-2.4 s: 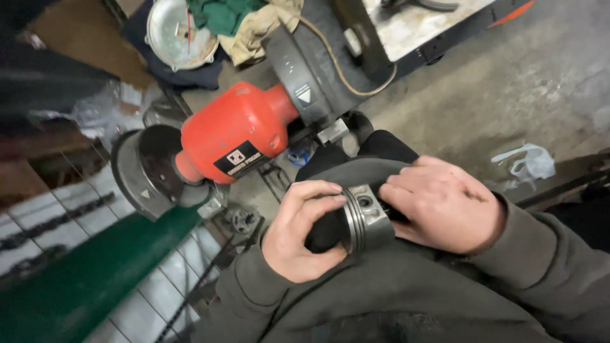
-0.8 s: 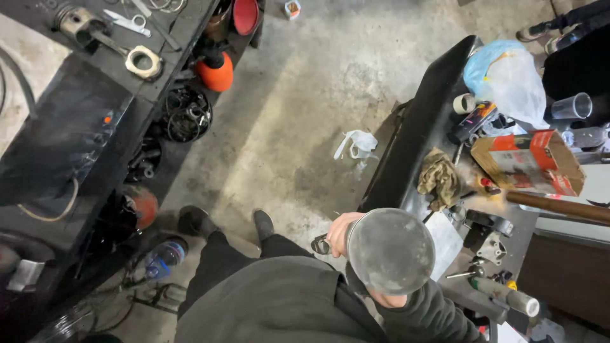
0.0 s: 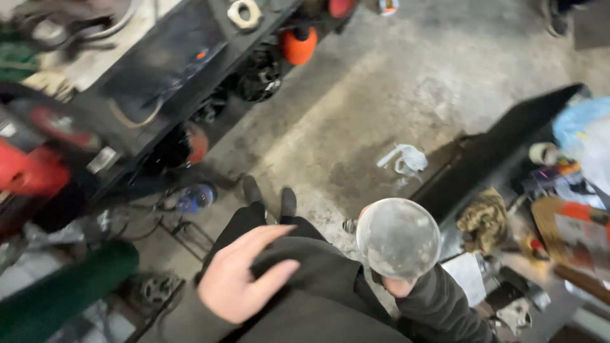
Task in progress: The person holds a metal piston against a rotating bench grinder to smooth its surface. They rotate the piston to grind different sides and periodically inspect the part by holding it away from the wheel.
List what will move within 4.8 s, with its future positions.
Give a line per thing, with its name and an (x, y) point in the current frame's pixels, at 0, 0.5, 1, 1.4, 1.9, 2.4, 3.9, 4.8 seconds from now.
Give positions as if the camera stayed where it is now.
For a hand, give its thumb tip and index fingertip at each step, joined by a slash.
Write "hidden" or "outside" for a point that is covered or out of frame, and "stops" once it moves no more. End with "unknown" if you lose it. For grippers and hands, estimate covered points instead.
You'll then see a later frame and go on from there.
metal piston with connecting rod: (397, 239) (297, 220) (225, 245) (125, 279) (41, 319) (60, 268) (94, 223) (97, 227)
left hand: (289, 263)/(284, 227) (276, 262)/(277, 193) (215, 281)/(237, 223) (60, 306)/(147, 251) outside/(28, 285) (42, 316)/(53, 248) (84, 243)/(104, 226) (81, 245)/(101, 236)
right hand: (413, 262)/(378, 214) (330, 222)/(290, 251) (258, 232)/(227, 289) (166, 260)/(140, 323) (100, 286)/outside (76, 289)/(87, 271) (80, 237)/(105, 214) (89, 221)/(116, 234)

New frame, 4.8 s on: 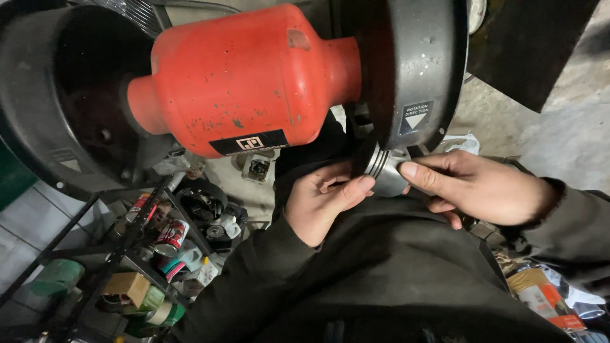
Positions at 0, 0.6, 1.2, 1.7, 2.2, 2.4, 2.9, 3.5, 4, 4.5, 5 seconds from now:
left hand: (363, 184)/(369, 172) (363, 196)/(362, 152) (367, 190)/(362, 151) (368, 197)/(359, 152) (368, 187)/(358, 158) (365, 180)/(352, 157) (362, 175)/(349, 160) (353, 188)/(350, 151) (360, 191)/(357, 152) (357, 181)/(354, 150) (360, 184)/(355, 155)
right hand: (404, 170)/(409, 199) (404, 198)/(418, 155) (402, 174)/(400, 178) (416, 151)/(415, 196) (413, 142)/(414, 192) (412, 144)/(417, 185) (411, 144)/(413, 187) (418, 152)/(415, 199) (408, 174)/(398, 179) (401, 151)/(412, 191) (406, 153)/(415, 192)

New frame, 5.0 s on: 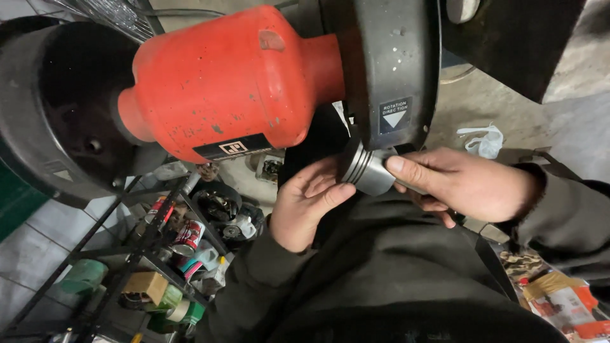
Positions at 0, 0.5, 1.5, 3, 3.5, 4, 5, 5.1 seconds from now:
metal piston with connecting rod: (371, 170) (375, 170) (368, 173) (421, 144) (418, 161) (366, 142) (385, 150) (388, 148)
left hand: (346, 190)/(343, 159) (347, 197)/(341, 155) (356, 210)/(341, 140) unknown
right hand: (386, 159)/(401, 197) (402, 150)/(411, 199) (384, 210)/(406, 180) (432, 192)/(438, 163) (428, 179)/(410, 148) (428, 202)/(437, 185) (425, 185)/(424, 162) (416, 185)/(421, 160)

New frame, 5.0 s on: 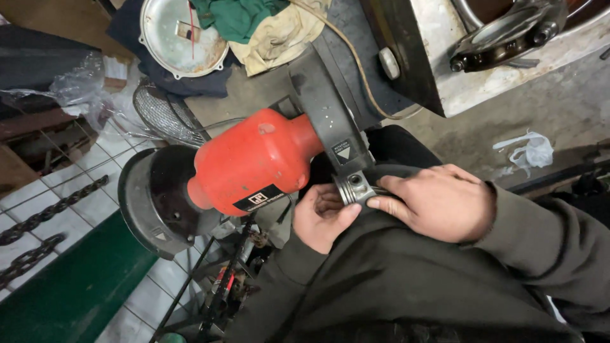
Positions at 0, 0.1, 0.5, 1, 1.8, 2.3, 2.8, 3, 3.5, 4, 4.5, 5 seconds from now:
metal piston with connecting rod: (355, 188) (358, 186) (359, 185) (363, 186) (356, 197) (355, 198) (354, 200) (354, 200) (348, 201) (349, 194) (343, 196) (334, 199)
left hand: (356, 209)/(344, 188) (356, 207)/(346, 188) (359, 207)/(347, 186) (362, 211)/(346, 182) (359, 221)/(334, 183) (358, 226)/(330, 181) (363, 227)/(328, 180) (364, 222)/(326, 177) (359, 220)/(323, 177) (356, 220)/(335, 186) (347, 221)/(333, 189) (331, 220)/(321, 187)
right hand: (377, 206)/(384, 190) (372, 207)/(382, 189) (374, 207)/(385, 188) (387, 209)/(393, 190) (388, 224)/(389, 190) (383, 220)/(383, 188) (384, 217)/(375, 183) (385, 213)/(374, 183) (378, 213)/(370, 185) (368, 216)/(370, 184) (358, 220)/(366, 191) (341, 227)/(357, 206)

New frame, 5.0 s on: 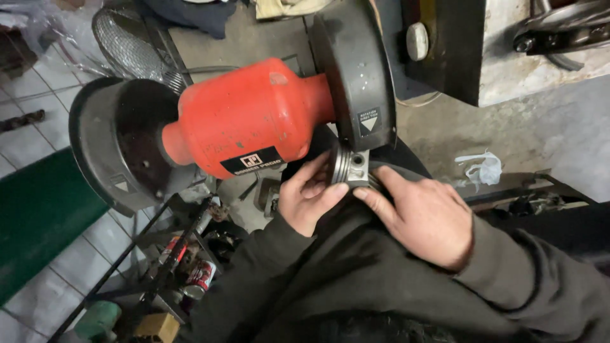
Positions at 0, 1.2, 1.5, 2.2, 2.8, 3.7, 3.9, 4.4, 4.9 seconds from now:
metal piston with connecting rod: (351, 168) (342, 160) (348, 156) (342, 156) (341, 154) (348, 153) (352, 160) (370, 220) (355, 210)
left hand: (342, 190)/(331, 155) (328, 174)/(329, 143) (333, 174)/(327, 142) (330, 172)/(329, 144) (329, 179)/(330, 145) (334, 181)/(329, 148) (339, 189)/(334, 148) (361, 256)/(348, 192) (350, 247)/(335, 183)
right hand: (363, 197)/(379, 178) (350, 188)/(373, 171) (356, 187)/(376, 169) (352, 187)/(372, 167) (349, 194)/(371, 173) (359, 194)/(381, 176) (367, 197)/(387, 175) (393, 238)/(397, 215) (370, 235)/(385, 215)

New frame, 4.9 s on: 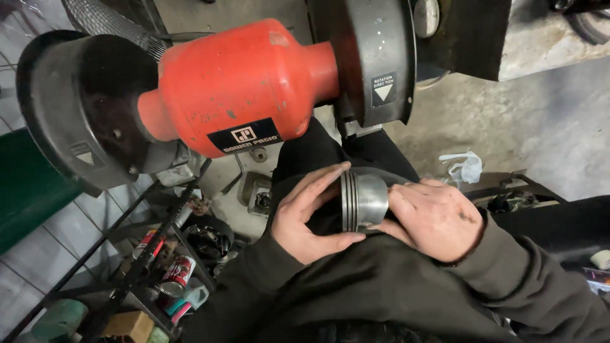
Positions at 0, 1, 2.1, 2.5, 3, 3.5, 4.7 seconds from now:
metal piston with connecting rod: (364, 201) (357, 149) (358, 140) (361, 142) (352, 144) (353, 145) (357, 171)
left hand: (357, 241)/(345, 170) (343, 169)/(340, 135) (341, 155)/(338, 140) (342, 152)/(341, 141) (340, 145)/(332, 130) (340, 149)/(330, 133) (339, 201)/(325, 137)
right hand: (378, 229)/(395, 207) (357, 178)/(379, 167) (359, 154)/(367, 180) (361, 152)/(365, 180) (369, 145)/(375, 185) (372, 131)/(380, 184) (376, 194)/(381, 167)

